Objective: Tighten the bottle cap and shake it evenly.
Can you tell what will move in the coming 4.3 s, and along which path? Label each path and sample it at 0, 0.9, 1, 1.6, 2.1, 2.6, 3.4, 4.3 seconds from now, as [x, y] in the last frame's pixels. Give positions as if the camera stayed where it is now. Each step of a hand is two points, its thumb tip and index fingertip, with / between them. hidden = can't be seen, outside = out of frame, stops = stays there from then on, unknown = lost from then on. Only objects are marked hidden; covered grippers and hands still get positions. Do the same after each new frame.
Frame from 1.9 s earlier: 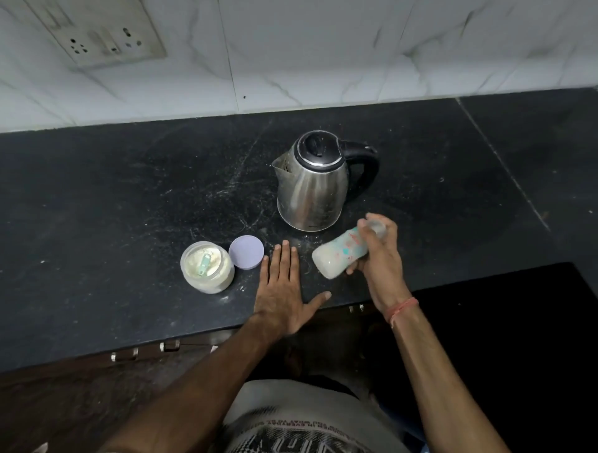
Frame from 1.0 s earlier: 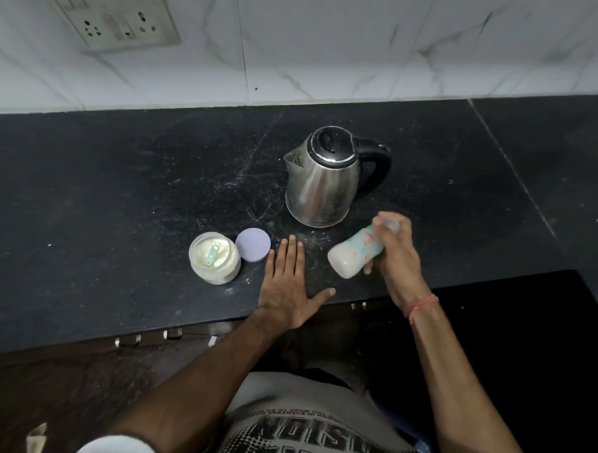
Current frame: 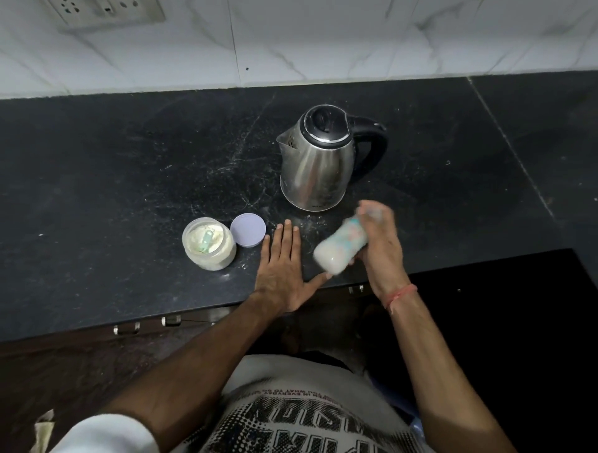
baby bottle with teal collar: [346, 242] [356, 243] [338, 264] [346, 248] [336, 255] [342, 247] [350, 235] [354, 223]
right hand: [358, 212]/[360, 206] [365, 222]/[368, 217] [346, 227]/[347, 220] [355, 213]/[356, 209] [342, 219]/[342, 213] [345, 212]/[346, 206] [360, 204]/[360, 199] [363, 194]/[363, 191]

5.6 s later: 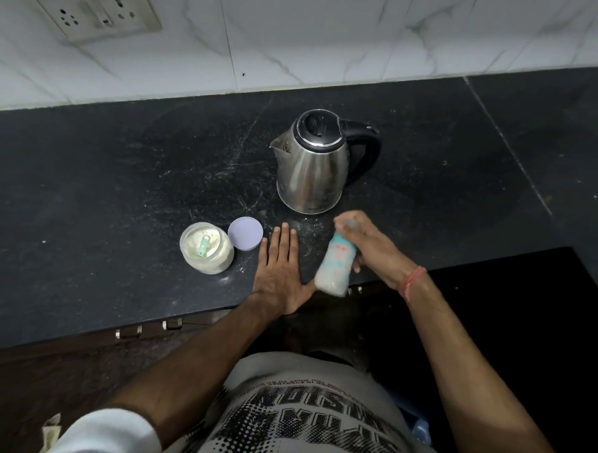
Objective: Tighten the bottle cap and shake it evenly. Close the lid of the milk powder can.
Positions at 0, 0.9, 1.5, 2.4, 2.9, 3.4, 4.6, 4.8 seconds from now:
baby bottle with teal collar: [338, 260] [334, 251] [350, 242] [338, 252] [355, 249] [351, 233] [336, 232] [337, 232]
left hand: [323, 276]/[291, 231] [324, 276]/[291, 231] [327, 272]/[291, 230] [325, 276]/[291, 231] [326, 273]/[290, 230] [326, 273]/[291, 230] [303, 256]/[269, 210] [262, 246]/[211, 202]
right hand: [339, 223]/[337, 220] [336, 215]/[333, 211] [351, 204]/[346, 201] [339, 212]/[336, 208] [362, 216]/[359, 212] [361, 204]/[359, 200] [322, 240]/[335, 204] [322, 241]/[349, 196]

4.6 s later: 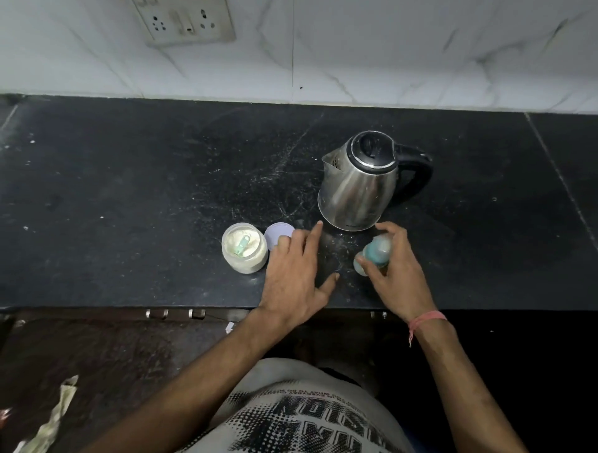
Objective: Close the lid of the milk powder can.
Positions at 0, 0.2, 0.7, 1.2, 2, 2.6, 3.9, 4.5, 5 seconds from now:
round lavender lid: [279, 235] [279, 235] [282, 239] [279, 204] [243, 242] stops
left hand: [336, 272]/[311, 221] [299, 255]/[260, 206] [270, 262]/[239, 230] [268, 261]/[232, 229] [254, 258]/[233, 230] [259, 260]/[233, 233] [258, 262]/[234, 234] [263, 264]/[234, 233] [261, 264]/[234, 242]
right hand: [358, 260]/[378, 226] [359, 261]/[394, 220] [272, 258]/[275, 214] [258, 215]/[279, 186] [225, 265]/[236, 233] [220, 254]/[230, 222] [232, 259]/[228, 217] [214, 261]/[245, 218] [248, 256]/[218, 230]

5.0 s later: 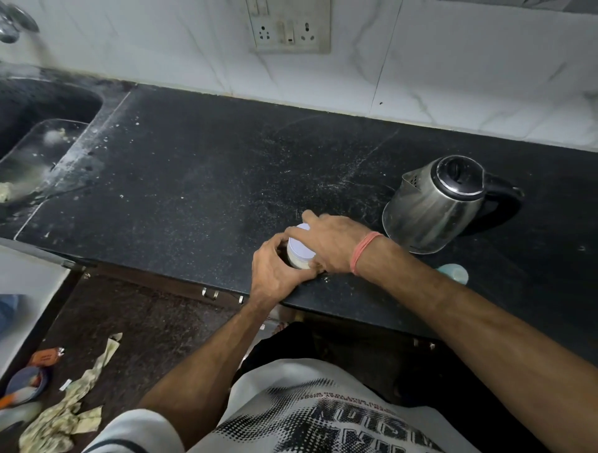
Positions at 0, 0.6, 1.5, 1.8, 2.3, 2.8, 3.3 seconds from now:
right hand: [311, 258]/[287, 228] [290, 255]/[300, 218] [307, 262]/[289, 230] [291, 256]/[297, 220] [281, 241]/[334, 245] [293, 255]/[301, 228] [298, 258]/[292, 229]

